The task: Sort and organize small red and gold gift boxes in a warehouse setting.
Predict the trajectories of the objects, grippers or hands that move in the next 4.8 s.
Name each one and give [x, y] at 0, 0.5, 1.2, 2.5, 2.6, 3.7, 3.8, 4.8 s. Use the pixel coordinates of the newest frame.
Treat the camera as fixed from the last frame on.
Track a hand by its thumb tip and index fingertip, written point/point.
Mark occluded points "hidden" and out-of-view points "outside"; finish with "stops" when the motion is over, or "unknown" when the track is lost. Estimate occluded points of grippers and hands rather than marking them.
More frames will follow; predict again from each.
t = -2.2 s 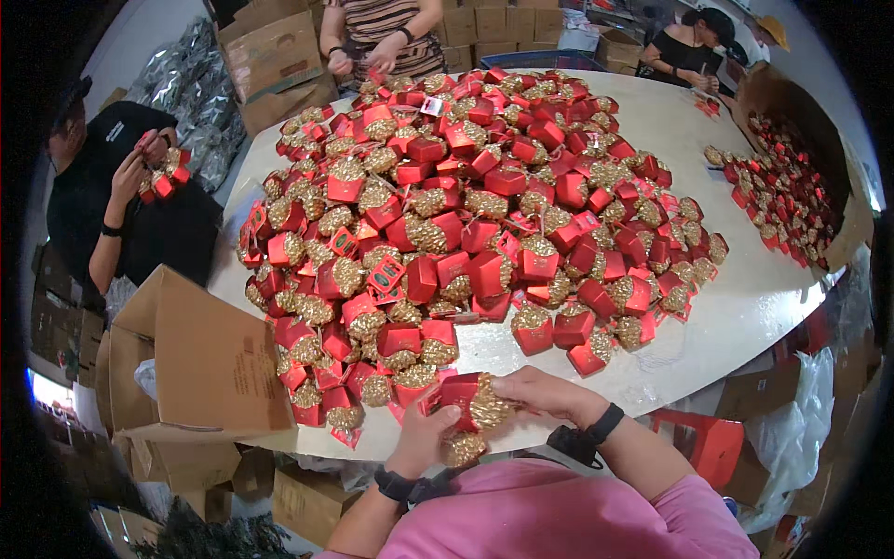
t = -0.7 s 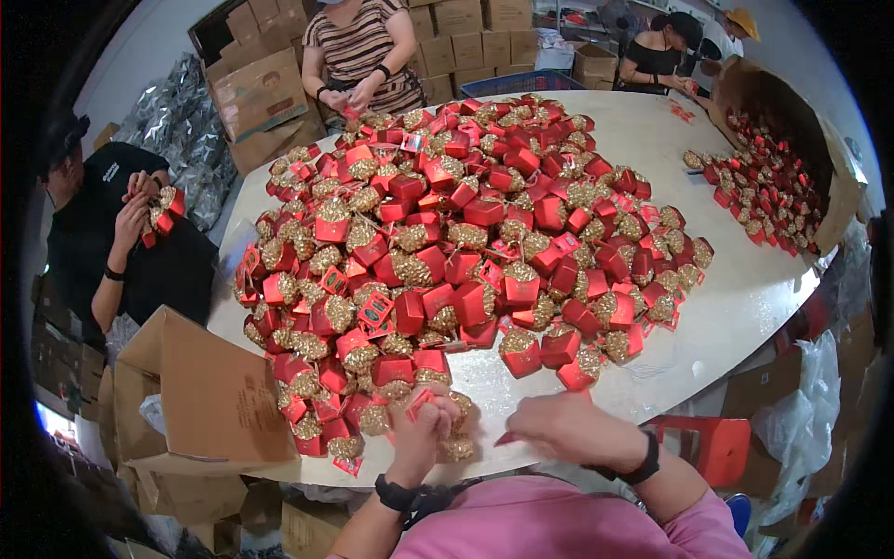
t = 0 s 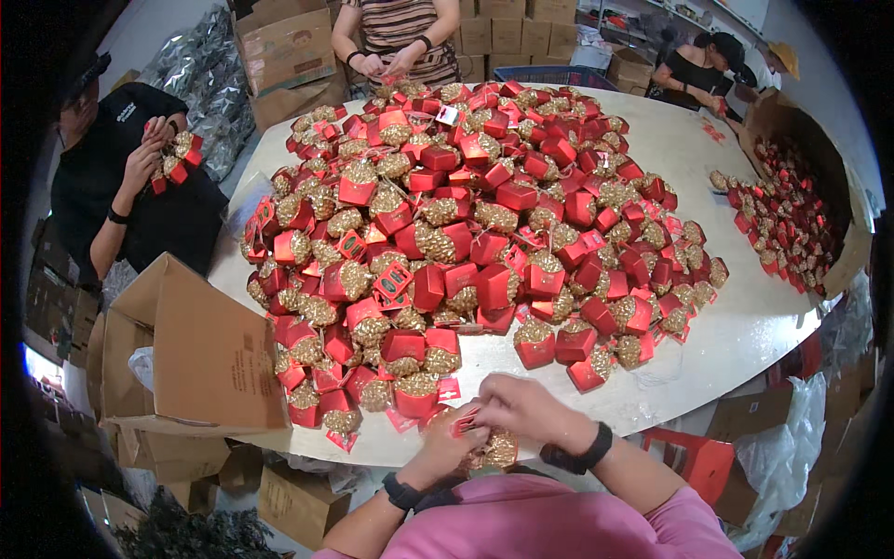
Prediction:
bunch of red and gold fries-box ornaments with tags: [479, 442] [477, 447] [472, 449] [481, 418] [481, 417] [492, 431] stops
red and gold fries-box ornament: [534, 342] [517, 373] [507, 392] [539, 396] [543, 410] hidden hidden hidden
red and gold fries-box ornament: [590, 368] [590, 368] [590, 368] [590, 368] [590, 368] [569, 381] [565, 384] [549, 391]
left hand: [489, 433]/[489, 409] [467, 436]/[477, 420] [430, 427]/[464, 427] [438, 388]/[469, 383] [438, 376]/[475, 378] [483, 417]/[480, 420] [482, 417]/[478, 420] [474, 415]/[477, 417]
right hand: [482, 417]/[488, 401] [513, 391]/[516, 366] [525, 370]/[529, 351] [553, 384]/[550, 376] [555, 399]/[553, 387] [561, 399]/[578, 369] [555, 404]/[571, 373] [593, 379]/[598, 382]

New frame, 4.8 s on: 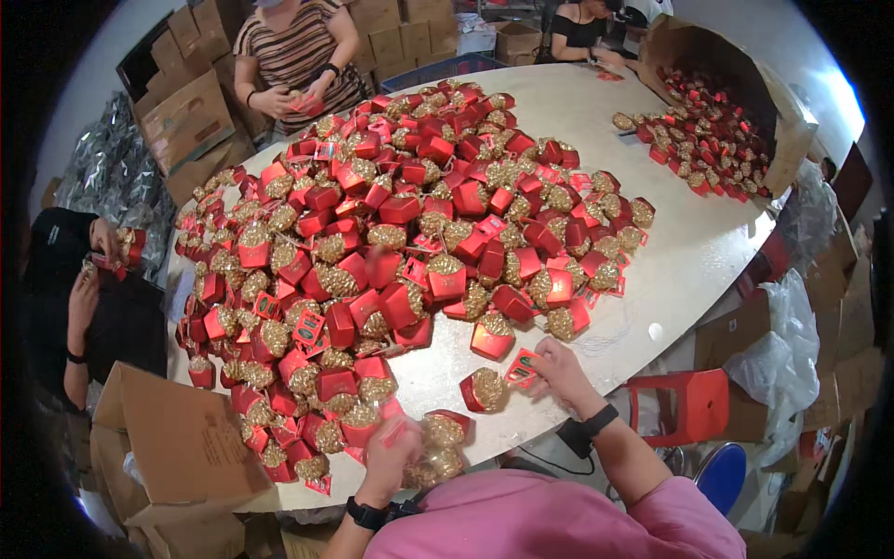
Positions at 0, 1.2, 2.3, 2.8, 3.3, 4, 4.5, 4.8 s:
bunch of red and gold fries-box ornaments with tags: [434, 447] [473, 425] [466, 447] [453, 443] [460, 450] [474, 446] [461, 419] [438, 402]
left hand: [415, 433]/[419, 434] [460, 398]/[471, 381] [443, 419]/[452, 412] [450, 401]/[456, 404] [436, 408]/[463, 403] [461, 442]/[451, 432] [438, 416]/[436, 404] [401, 379]/[422, 379]
right hand: [532, 363]/[538, 364] [463, 416]/[459, 405] [487, 425]/[474, 409] [483, 440]/[467, 422] [497, 424]/[483, 409] [473, 412]/[474, 410] [499, 369]/[498, 372] [522, 393]/[522, 383]

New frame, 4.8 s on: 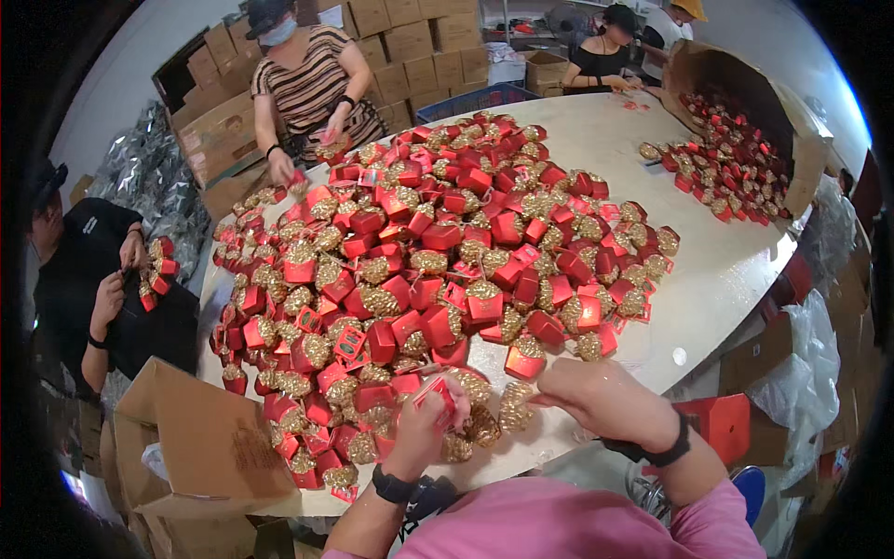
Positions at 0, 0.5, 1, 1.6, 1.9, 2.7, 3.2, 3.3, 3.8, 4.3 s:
bunch of red and gold fries-box ornaments with tags: [472, 412] [500, 454] [502, 464] [512, 462] [507, 456] [492, 444] [507, 448] [506, 448] [507, 445] [522, 430]
left hand: [439, 391]/[457, 393] [443, 391]/[490, 394] [493, 417]/[499, 398] [502, 437]/[507, 410] [501, 424]/[502, 414] [479, 437]/[480, 427] [485, 435]/[488, 430] [484, 435]/[486, 430] [490, 432]/[495, 425] [500, 418]/[503, 410]
right hand: [550, 404]/[550, 395] [490, 419]/[483, 404] [488, 450]/[470, 406] [497, 445]/[476, 399] [496, 443]/[475, 396] [498, 424]/[493, 417] [608, 372]/[607, 369] [601, 373]/[602, 368] [614, 356]/[615, 358] [647, 334]/[647, 336]

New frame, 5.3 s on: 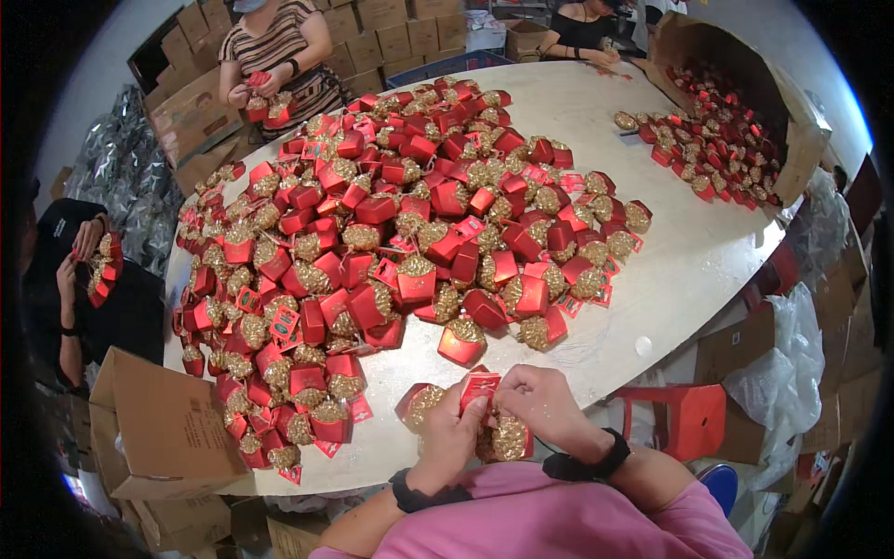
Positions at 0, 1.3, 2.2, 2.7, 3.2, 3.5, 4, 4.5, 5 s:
bunch of red and gold fries-box ornaments with tags: [475, 419] [476, 427] [472, 419] [471, 418] [481, 420] [482, 422] [482, 426] [457, 421] [450, 407]
left hand: [482, 398]/[486, 389] [449, 404]/[458, 392] [425, 392]/[427, 382] [422, 397]/[432, 383] [442, 403]/[441, 388] unknown
right hand: [500, 393]/[502, 398] [490, 369]/[490, 370] [494, 387]/[493, 389] [493, 386]/[490, 389] [496, 384]/[497, 388] [493, 383]/[493, 382] [491, 383]/[474, 362] [493, 375]/[495, 380] [428, 365]/[432, 361]

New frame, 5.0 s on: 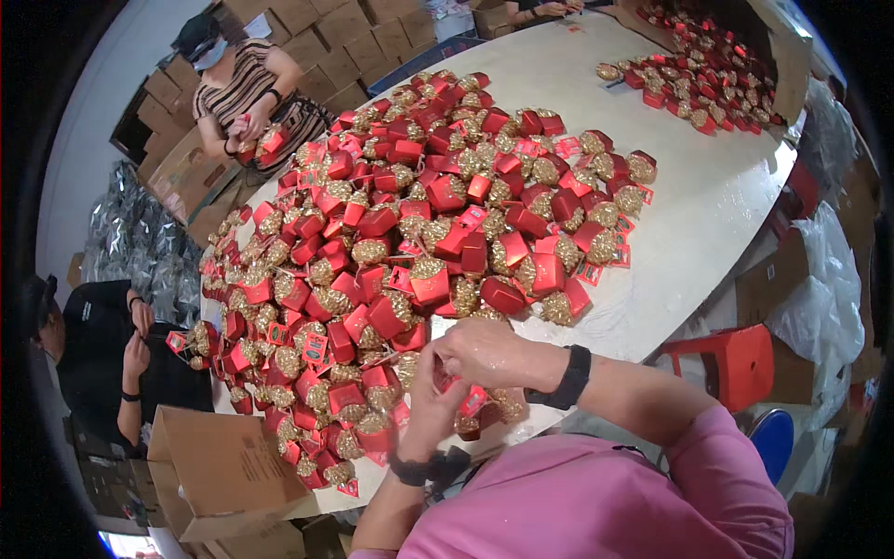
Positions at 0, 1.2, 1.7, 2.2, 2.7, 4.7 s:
bunch of red and gold fries-box ornaments with tags: [479, 401] [473, 387] [474, 386] [475, 383] [469, 381] [417, 375]
left hand: [472, 375]/[456, 344] [456, 357]/[460, 365] [452, 355]/[454, 364] [460, 353]/[461, 363] [477, 352]/[477, 357] [407, 397]/[412, 386]
right hand: [450, 363]/[455, 359] [494, 330]/[483, 321] [486, 333]/[487, 337] [494, 323]/[498, 328] [484, 348]/[492, 346] [437, 406]/[437, 402]

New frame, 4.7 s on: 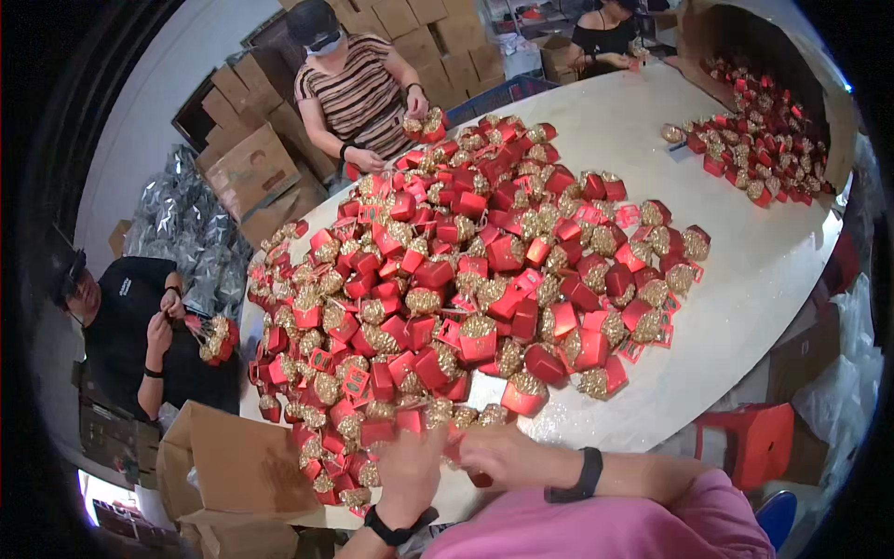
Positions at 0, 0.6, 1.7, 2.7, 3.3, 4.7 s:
bunch of red and gold fries-box ornaments with tags: [454, 430] [451, 450] [456, 450] [482, 446] [319, 410] [264, 403]
left hand: [441, 447]/[447, 439] [445, 428]/[447, 429] [436, 421]/[439, 429] [459, 420]/[466, 419] [224, 325]/[230, 327] [245, 307]/[251, 311]
right hand: [468, 462]/[468, 458] [465, 432]/[465, 428] [459, 427]/[450, 426] [483, 354]/[483, 358] [516, 372]/[513, 373] [466, 400]/[459, 394]

